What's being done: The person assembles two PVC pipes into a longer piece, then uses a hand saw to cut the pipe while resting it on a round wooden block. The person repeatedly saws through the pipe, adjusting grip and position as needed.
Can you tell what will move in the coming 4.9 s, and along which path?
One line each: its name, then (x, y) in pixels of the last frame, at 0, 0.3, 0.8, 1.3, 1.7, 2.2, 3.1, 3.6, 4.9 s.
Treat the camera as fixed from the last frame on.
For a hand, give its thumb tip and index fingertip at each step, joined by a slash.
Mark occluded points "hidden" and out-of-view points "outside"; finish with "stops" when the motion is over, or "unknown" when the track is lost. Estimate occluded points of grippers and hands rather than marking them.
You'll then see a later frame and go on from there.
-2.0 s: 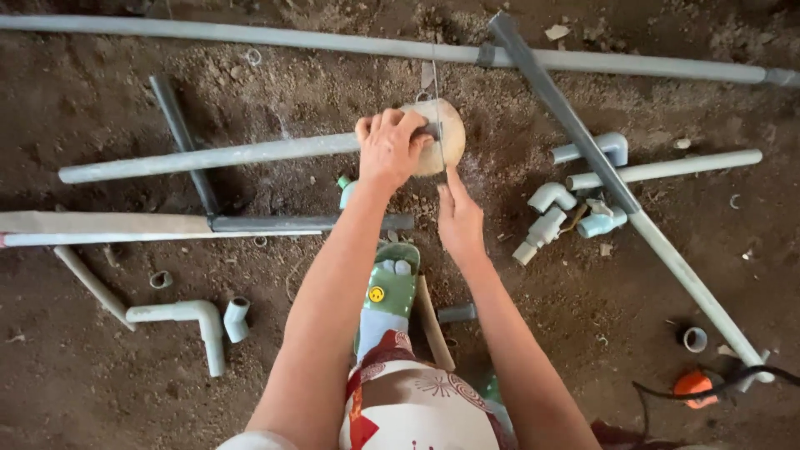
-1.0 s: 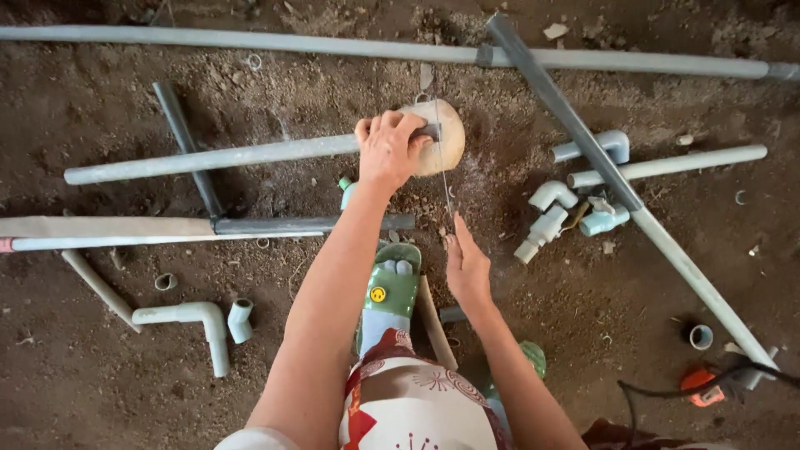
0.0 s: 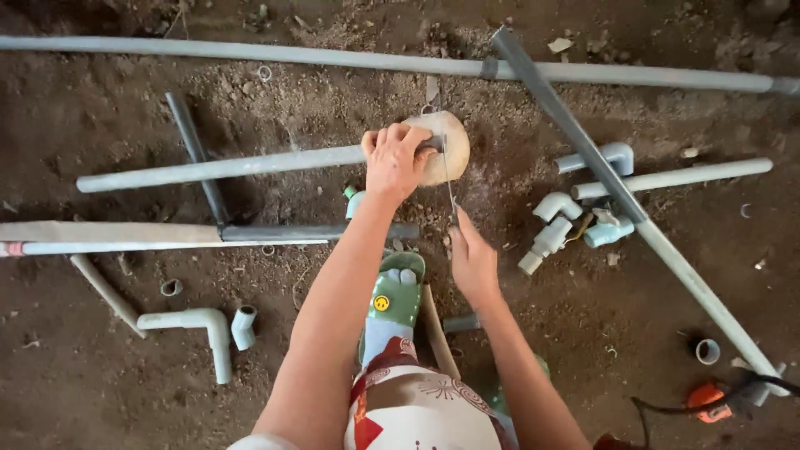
straight light gray PVC pipe: (261, 164) (259, 161) (259, 165) (269, 177) (268, 178) (270, 179) (268, 179) (264, 139) (263, 132)
thin hand saw with dark handle: (450, 188) (443, 130) (452, 190) (451, 176) (446, 141) (453, 184) (453, 178) (454, 133) (461, 161)
round wooden block: (435, 148) (435, 148) (435, 148) (435, 148) (435, 148) (435, 148) (435, 148) (439, 120) (441, 125)
left hand: (434, 154)/(427, 138) (433, 154)/(425, 139) (426, 161)/(426, 138) (386, 143)/(378, 156) (379, 151)/(383, 149) (378, 148)/(386, 144) (438, 200)/(412, 180) (441, 161)/(421, 143) (434, 132)/(407, 118)
right hand: (457, 232)/(460, 210) (449, 195)/(454, 172) (466, 242)/(463, 226) (471, 239)/(471, 225) (454, 193)/(457, 182) (463, 231)/(465, 213) (465, 229)/(467, 213) (470, 202)/(470, 186) (469, 213)/(470, 198)

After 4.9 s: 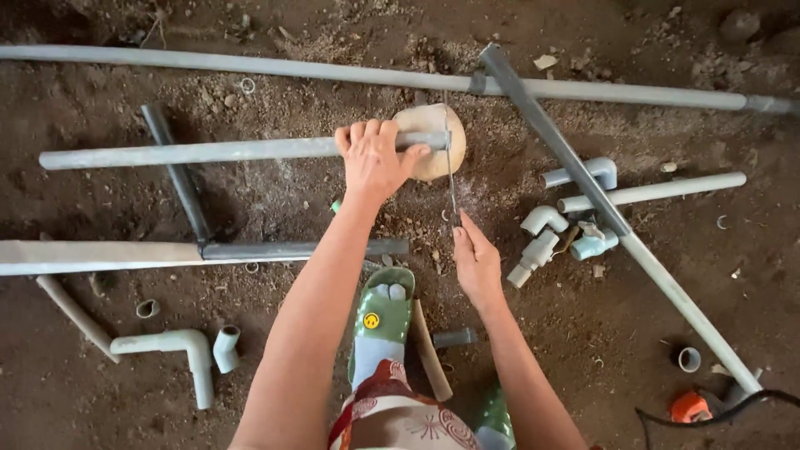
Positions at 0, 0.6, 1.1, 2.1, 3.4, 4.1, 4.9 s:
thin hand saw with dark handle: (451, 179) (453, 183) (454, 188) (445, 121) (449, 138) (453, 195) (452, 181)
left hand: (423, 150)/(395, 135) (423, 145)/(394, 133) (422, 146)/(396, 136) (420, 146)/(394, 132) (419, 149)/(395, 133) (421, 145)/(395, 132) (393, 154)/(385, 135)
right hand: (460, 232)/(461, 215) (462, 236)/(464, 218) (468, 242)/(465, 225) (452, 186)/(456, 172) (455, 200)/(458, 185) (466, 255)/(466, 237) (464, 237)/(464, 223)

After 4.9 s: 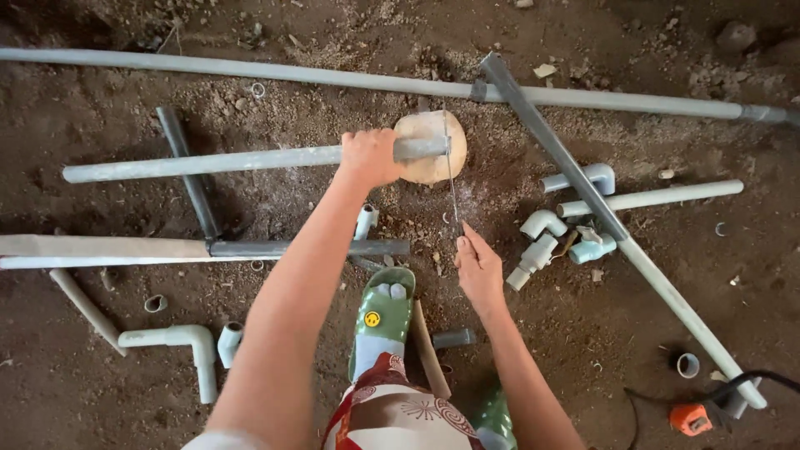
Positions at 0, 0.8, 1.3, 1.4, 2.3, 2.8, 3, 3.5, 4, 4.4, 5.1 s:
thin hand saw with dark handle: (452, 188) (445, 151) (441, 127) (441, 120) (448, 133) (449, 151) (450, 197) (449, 135) (448, 199) (447, 132) (448, 188)
left hand: (397, 161)/(390, 142) (385, 140)/(384, 145) (383, 143)/(383, 143) (382, 143)/(383, 143) (394, 136)/(386, 152) stops
right hand: (464, 242)/(464, 228) (454, 216)/(457, 201) (457, 191)/(458, 181) (449, 178)/(449, 169) (452, 192)/(451, 181) (454, 214)/(455, 200) (456, 254)/(458, 238) (450, 190)/(452, 181) (456, 255)/(457, 239) (451, 193)/(453, 184) (459, 240)/(456, 224)

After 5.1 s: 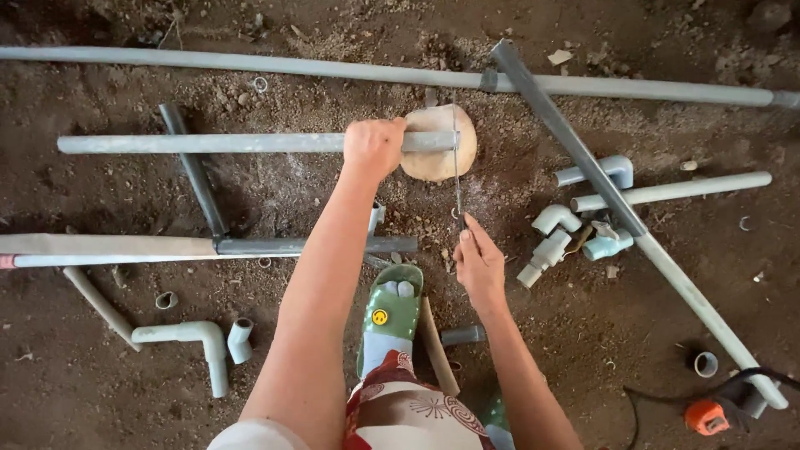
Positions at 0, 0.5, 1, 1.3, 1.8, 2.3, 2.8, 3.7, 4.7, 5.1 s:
straight light gray PVC pipe: (258, 143) (258, 142) (262, 143) (259, 140) (264, 152) (262, 151) (266, 153) (266, 159) stops
thin hand saw with dark handle: (458, 179) (457, 165) (461, 117) (460, 185) (455, 112) (465, 187) (457, 122) (456, 155) (462, 187) (445, 110)
right hand: (468, 234)/(466, 216) (464, 221)/(464, 207) (465, 177)/(466, 168) (467, 240)/(468, 224) (461, 175)/(461, 165) (480, 242)/(480, 229) (458, 181)/(459, 172) (467, 209)/(465, 204) (478, 242)/(476, 231) (457, 172)/(454, 176)

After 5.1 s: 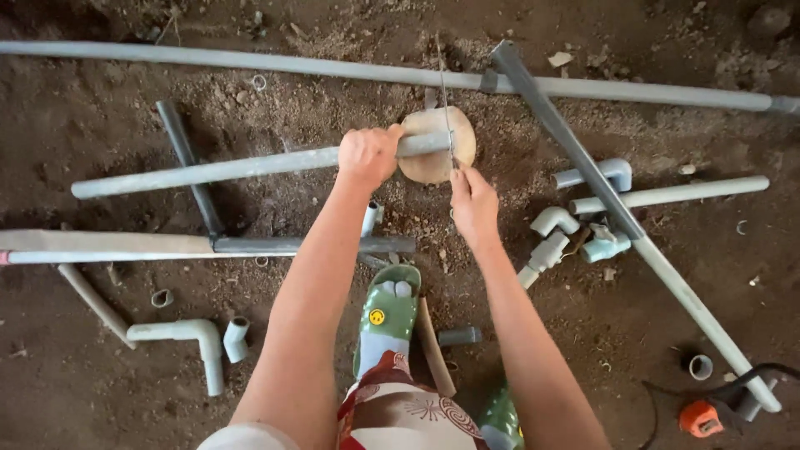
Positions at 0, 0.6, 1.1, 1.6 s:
straight light gray PVC pipe: (262, 165) (251, 153) (258, 148) (256, 149)
thin hand saw with dark handle: (446, 116) (456, 196) (458, 158) (458, 188)
left hand: (398, 131)/(392, 145) (390, 147)/(382, 152) (400, 136)/(394, 148) (394, 141)/(396, 143)
right hand: (458, 177)/(454, 181) (467, 253)/(465, 243) (464, 214)/(465, 208) (463, 241)/(466, 228)

